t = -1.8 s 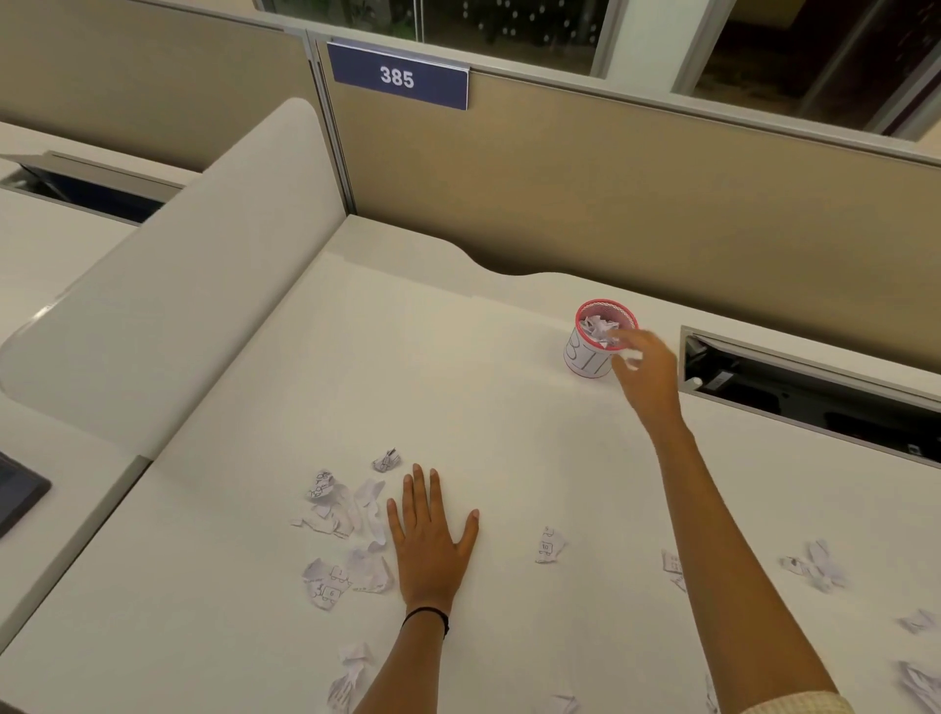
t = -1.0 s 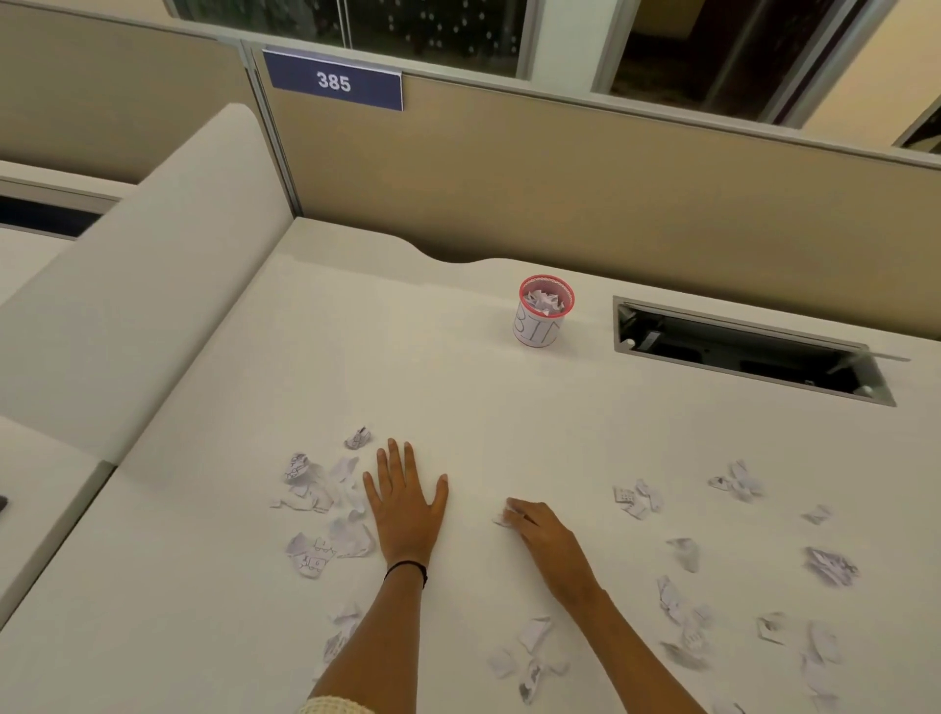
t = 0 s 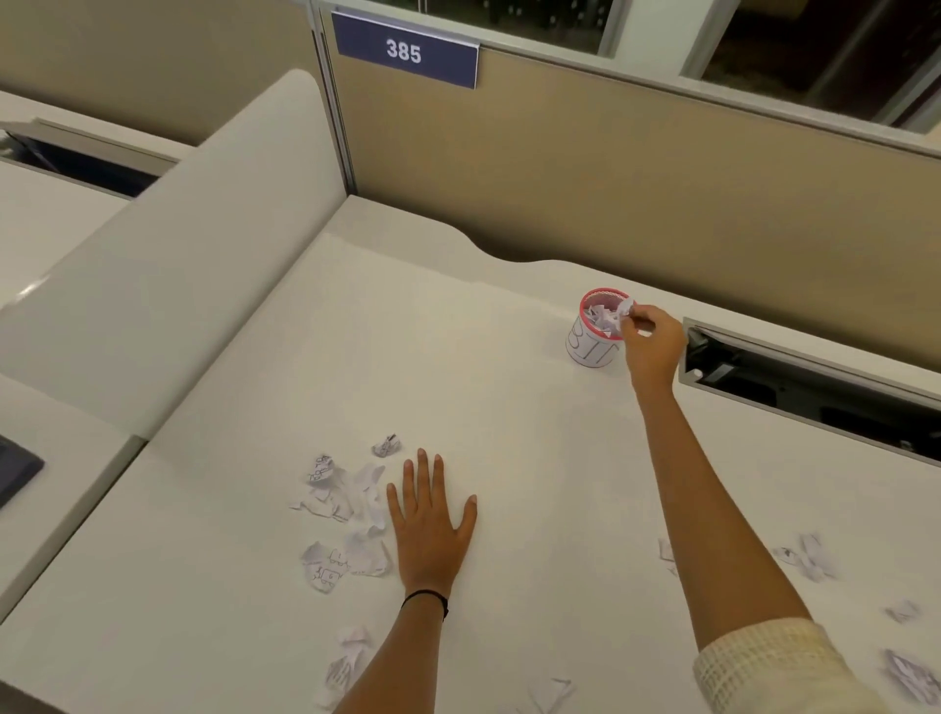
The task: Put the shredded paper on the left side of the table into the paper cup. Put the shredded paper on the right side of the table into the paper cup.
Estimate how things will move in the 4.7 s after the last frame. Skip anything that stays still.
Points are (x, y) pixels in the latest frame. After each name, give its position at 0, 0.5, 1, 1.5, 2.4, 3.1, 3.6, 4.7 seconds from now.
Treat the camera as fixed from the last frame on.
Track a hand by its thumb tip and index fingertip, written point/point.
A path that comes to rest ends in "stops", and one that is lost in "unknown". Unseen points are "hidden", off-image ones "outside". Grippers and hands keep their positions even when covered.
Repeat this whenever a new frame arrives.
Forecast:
folded white paper scrap: (668, 555) (668, 555) (673, 556) (676, 523) hidden hidden hidden hidden
right hand: (626, 316)/(627, 311) (720, 462)/(709, 446) (687, 576)/(674, 539) (671, 518)/(660, 514) (675, 378)/(656, 363) (658, 568)/(643, 552) (666, 542)/(656, 543) (744, 448)/(745, 429)

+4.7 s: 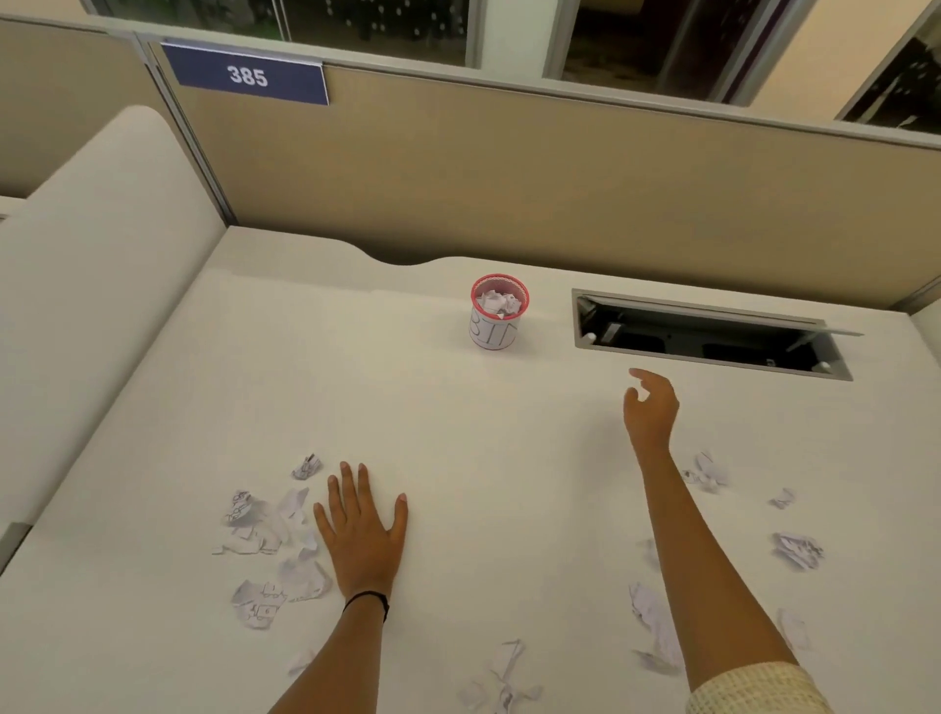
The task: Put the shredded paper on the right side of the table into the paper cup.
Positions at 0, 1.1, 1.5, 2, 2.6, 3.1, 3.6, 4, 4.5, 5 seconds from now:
crumpled bunch of paper scraps: (706, 471) (557, 390) (514, 288) hidden hidden hidden hidden hidden hidden hidden
tiny marked paper fragment: hidden hidden hidden (493, 364) (493, 364) (500, 347) (507, 328) hidden hidden hidden
left hand: (402, 490)/(362, 472) (402, 493)/(361, 467) (401, 492)/(360, 469) (401, 493)/(361, 468) (401, 492)/(362, 468) (385, 486)/(372, 445) (195, 495)/(183, 463) (212, 521)/(193, 496) stops
right hand: (632, 392)/(630, 375) (554, 391)/(550, 383) (516, 287)/(511, 277) (605, 394)/(589, 382) (556, 435)/(558, 402) (484, 386)/(480, 363) (495, 323)/(491, 319) (497, 295)/(499, 297) (450, 289)/(474, 297) (460, 332)/(457, 317)

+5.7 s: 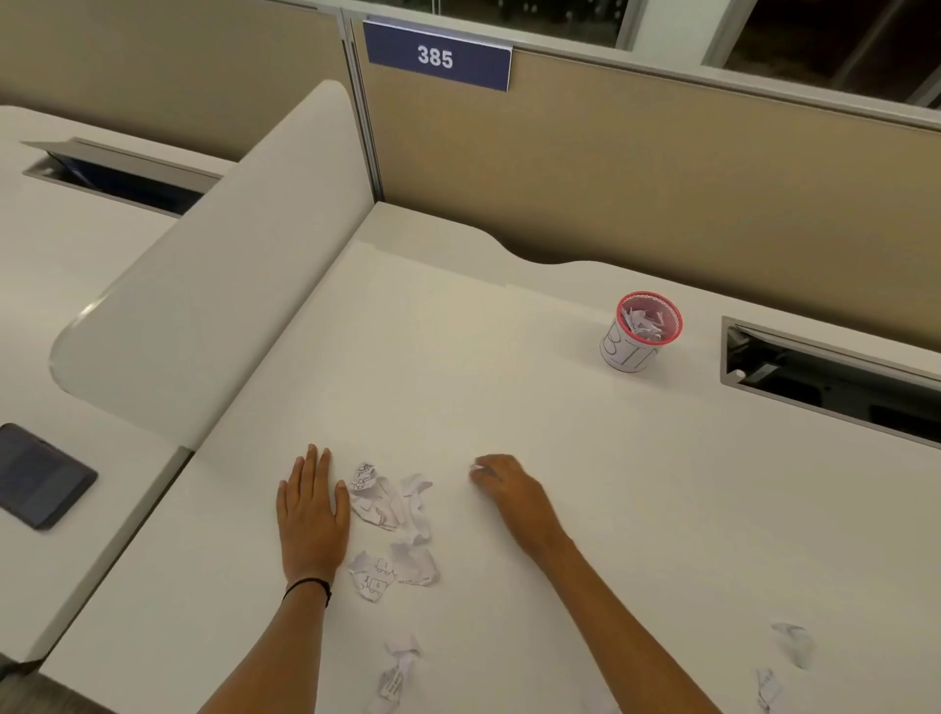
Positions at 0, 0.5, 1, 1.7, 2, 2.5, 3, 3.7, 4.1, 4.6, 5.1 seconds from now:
small crumpled paper wad: (476, 468) (667, 335) hidden hidden hidden hidden hidden hidden hidden hidden hidden
crumpled inked paper ball: (363, 477) (363, 477) (363, 477) (385, 482) (501, 434) (644, 320) hidden hidden hidden hidden hidden
bunch of torn white paper: (416, 502) (416, 502) (416, 502) (420, 530) (484, 476) (510, 464) stops
right hand: (465, 487)/(463, 467) (663, 340)/(656, 329) (525, 418)/(509, 402) (398, 498)/(383, 470) (508, 447)/(496, 441) (657, 332)/(650, 314) (609, 384)/(597, 359) (598, 418)/(591, 416) (639, 331)/(652, 314) (630, 326)/(634, 321) (507, 481)/(502, 444)

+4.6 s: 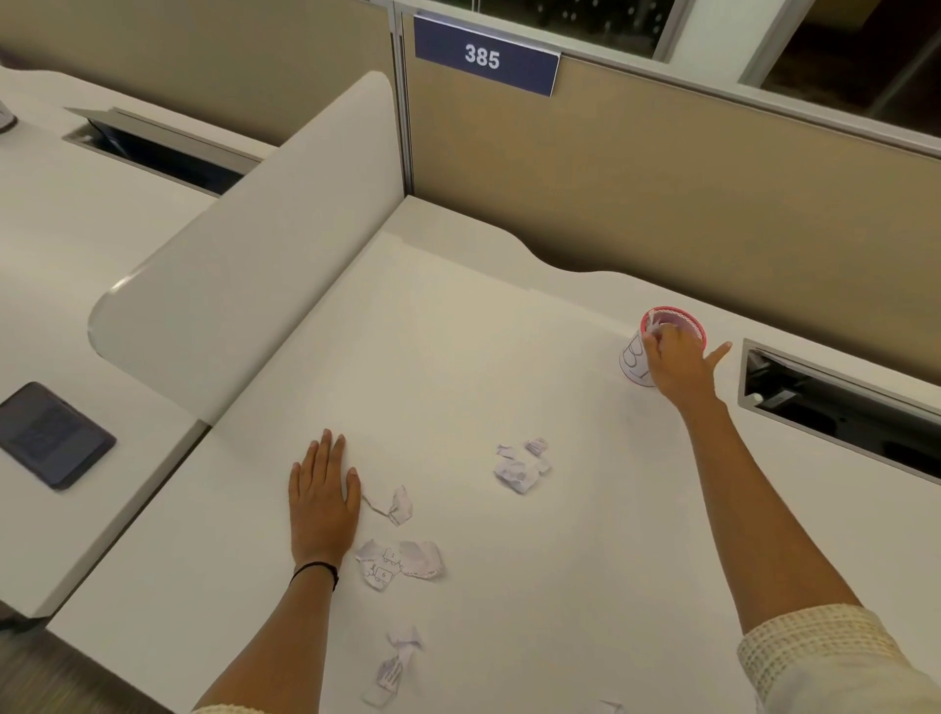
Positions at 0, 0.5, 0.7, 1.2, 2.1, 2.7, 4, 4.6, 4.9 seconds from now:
bunch of torn white paper: (522, 467) (519, 469) (516, 480) (667, 347) (670, 335) hidden hidden hidden hidden
rounded white paper scrap: (421, 559) (421, 559) (421, 559) (421, 559) (421, 559) (421, 559) (421, 559) (454, 535) (471, 523)
right hand: (654, 340)/(658, 336) (519, 483)/(517, 446) (530, 490)/(519, 471) (670, 368)/(668, 358) (655, 348)/(658, 334) (688, 317)/(692, 304) (588, 388)/(578, 368) (419, 560)/(409, 529) (464, 541)/(453, 527)

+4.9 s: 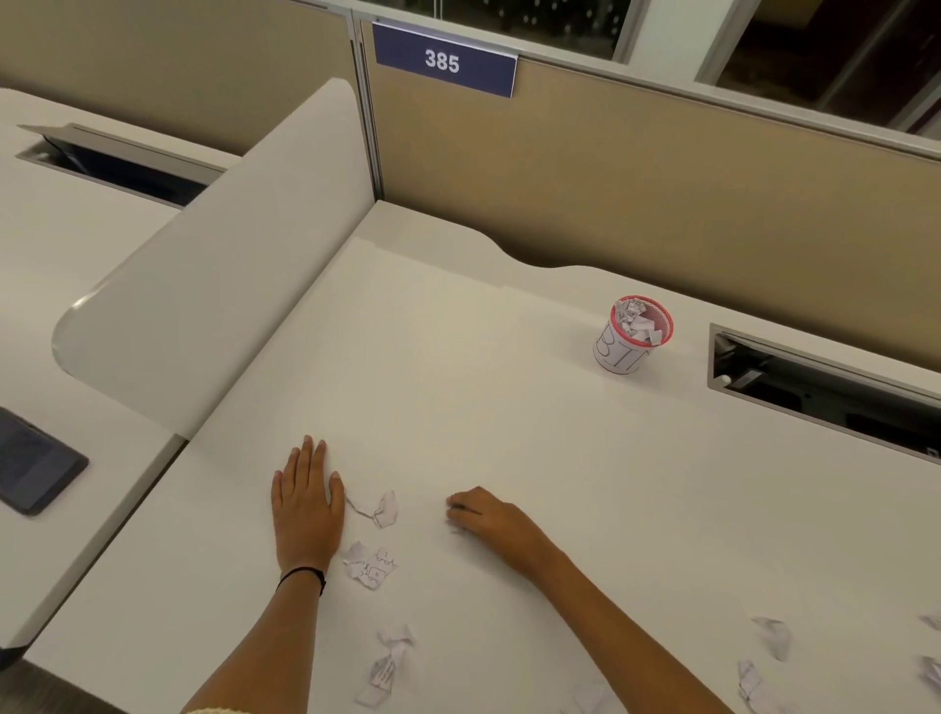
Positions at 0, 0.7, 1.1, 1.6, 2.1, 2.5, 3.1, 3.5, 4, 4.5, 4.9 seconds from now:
rounded white paper scrap: (456, 518) (636, 321) (635, 325) hidden hidden hidden hidden hidden hidden hidden hidden
paper scrap with thin tail: (382, 511) (382, 511) (382, 511) (382, 511) (382, 511) (354, 504) (468, 480) hidden hidden hidden hidden
thin paper sliver: hidden hidden hidden hidden hidden hidden (364, 497) (364, 497) (364, 497) (353, 496) (495, 427)
right hand: (450, 536)/(439, 523) (659, 310)/(656, 298) (623, 341)/(630, 325) (607, 325)/(628, 343) (562, 391)/(566, 362) (384, 519)/(354, 493) (464, 490)/(454, 486) (409, 509)/(350, 484) (459, 487)/(450, 466) (363, 493)/(357, 470) (442, 517)/(430, 510)

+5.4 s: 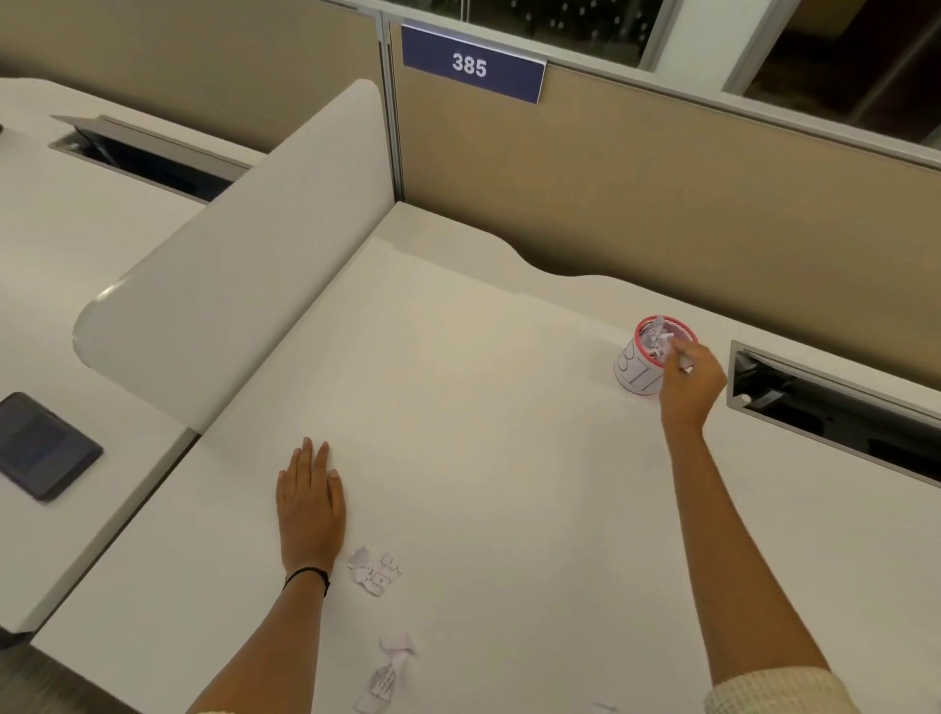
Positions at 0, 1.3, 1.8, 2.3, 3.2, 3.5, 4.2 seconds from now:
paper scrap with handwriting: (373, 571) (365, 565) (465, 538) (667, 358) (664, 344) stops
long twisted paper scrap: (385, 674) (385, 674) (385, 674) (385, 674) (385, 674) (375, 684) (574, 556)
left hand: (327, 478)/(321, 446) (333, 476)/(320, 445) (332, 478)/(320, 446) (334, 479)/(320, 447) (345, 481)/(326, 445) (367, 507)/(346, 464) (485, 529)/(467, 484)
right hand: (671, 351)/(671, 341) (383, 580)/(340, 565) (477, 537)/(462, 532) (669, 374)/(677, 367) (418, 671)/(407, 608) outside/(361, 674) (570, 579)/(560, 551)

